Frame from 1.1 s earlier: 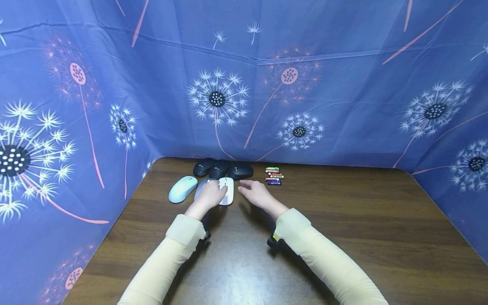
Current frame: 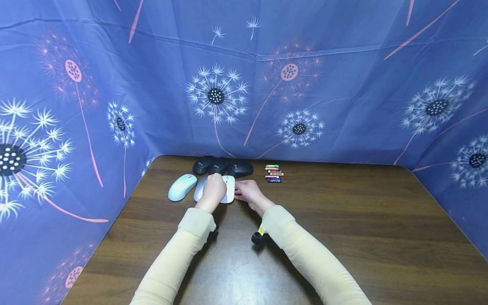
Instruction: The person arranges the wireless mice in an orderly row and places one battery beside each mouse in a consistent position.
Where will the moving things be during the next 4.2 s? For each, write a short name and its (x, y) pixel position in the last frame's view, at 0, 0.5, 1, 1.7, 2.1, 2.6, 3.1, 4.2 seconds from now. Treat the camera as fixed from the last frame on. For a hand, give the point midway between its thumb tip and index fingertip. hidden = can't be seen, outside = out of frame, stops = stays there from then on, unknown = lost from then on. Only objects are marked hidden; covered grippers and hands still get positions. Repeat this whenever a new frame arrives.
flat white mouse: (229, 189) (229, 188) (234, 194) (238, 202) (239, 198) stops
left hand: (224, 183) (226, 180) (230, 188) (234, 198) (236, 194) (236, 194) (231, 194) (199, 189)
right hand: (237, 185) (241, 186) (248, 191) (250, 202) (251, 197) (251, 197) (254, 194) (221, 193)

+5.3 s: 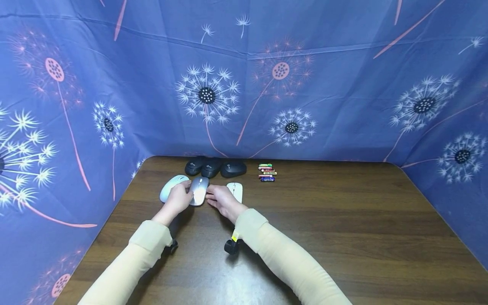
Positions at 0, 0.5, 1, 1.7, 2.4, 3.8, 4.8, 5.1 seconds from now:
silver mouse: (198, 191) (200, 188) (206, 181) (226, 172) (255, 173) (272, 197) (272, 202) (272, 202)
left hand: (193, 187) (193, 180) (200, 175) (220, 166) (250, 168) (269, 193) (269, 199) (269, 200)
right hand: (208, 191) (212, 187) (220, 181) (242, 170) (271, 170) (286, 195) stops

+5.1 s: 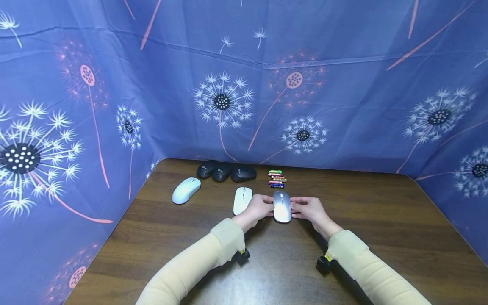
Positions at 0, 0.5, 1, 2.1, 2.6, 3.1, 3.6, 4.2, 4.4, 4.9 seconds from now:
left hand: (280, 205) (280, 205) (268, 202) (203, 178) (189, 176) (184, 177) (186, 181) (187, 181) (188, 181) (191, 183)
right hand: (296, 204) (298, 203) (295, 195) (239, 192) (220, 193) (210, 193) stops

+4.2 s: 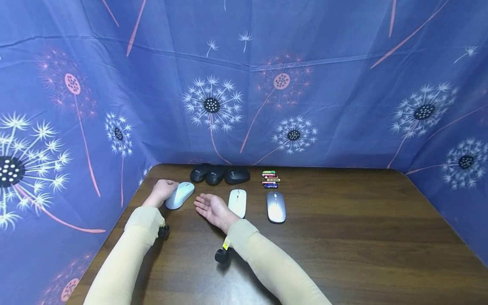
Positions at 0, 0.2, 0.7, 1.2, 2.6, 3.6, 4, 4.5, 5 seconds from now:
pale blue mouse: (180, 195) (181, 196) (184, 197) (187, 198) (213, 181) (244, 173) (263, 172) (283, 174) (295, 180)
left hand: (180, 185) (181, 185) (184, 187) (185, 189) (211, 172) (243, 164) (261, 163) (282, 166) (294, 174)

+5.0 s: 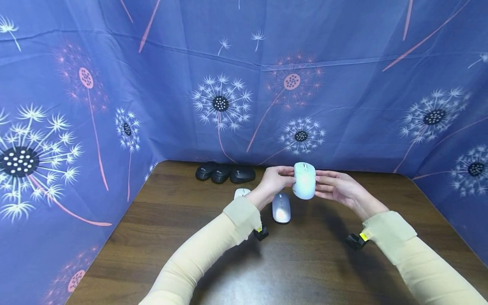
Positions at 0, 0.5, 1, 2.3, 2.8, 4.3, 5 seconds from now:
pale blue mouse: (304, 180) (313, 188) (318, 199) (317, 208) stops
left hand: (301, 175) (311, 185) (316, 198) (317, 208) (317, 209) (262, 181) (249, 169)
right hand: (322, 176) (330, 184) (333, 196) (333, 205) (333, 205) (296, 178) (270, 175)

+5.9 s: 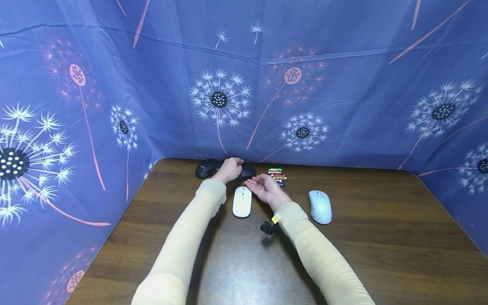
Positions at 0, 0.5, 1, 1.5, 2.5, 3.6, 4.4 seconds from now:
black mouse: (247, 171) (248, 171) (247, 171) (248, 170) (254, 161) (254, 160) (253, 175)
left hand: (246, 164) (247, 165) (246, 165) (248, 162) (252, 153) (250, 153) (247, 171)
right hand: (259, 179) (257, 178) (257, 178) (260, 176) (266, 166) (270, 160) (269, 172)

